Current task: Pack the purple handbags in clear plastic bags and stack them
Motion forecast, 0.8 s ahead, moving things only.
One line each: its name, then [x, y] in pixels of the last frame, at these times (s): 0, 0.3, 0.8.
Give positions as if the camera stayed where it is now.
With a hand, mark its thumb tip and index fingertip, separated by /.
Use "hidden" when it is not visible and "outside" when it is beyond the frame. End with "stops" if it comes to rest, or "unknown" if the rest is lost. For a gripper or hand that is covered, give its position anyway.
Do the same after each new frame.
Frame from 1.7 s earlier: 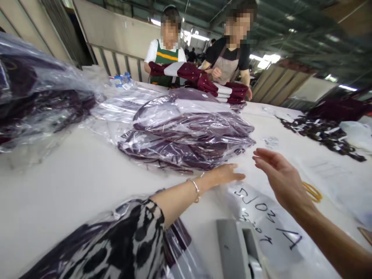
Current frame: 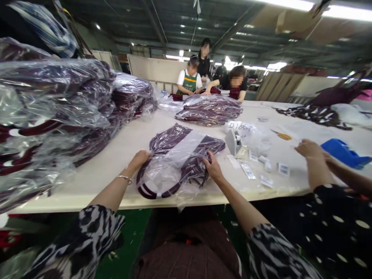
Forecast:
left hand: [150, 154]/[148, 159] [147, 171]/[145, 159] [168, 214]/[166, 220]
right hand: [203, 158]/[208, 151] [213, 161]/[218, 151] [220, 178]/[218, 180]

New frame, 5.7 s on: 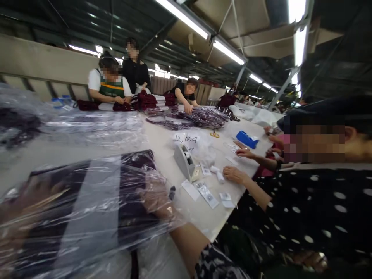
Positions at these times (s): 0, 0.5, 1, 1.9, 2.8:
purple handbag in clear plastic bag: hidden [87, 209] [95, 214] [77, 234] [77, 234]
white hang tag: [226, 199] [226, 199] [226, 199] [218, 225] outside

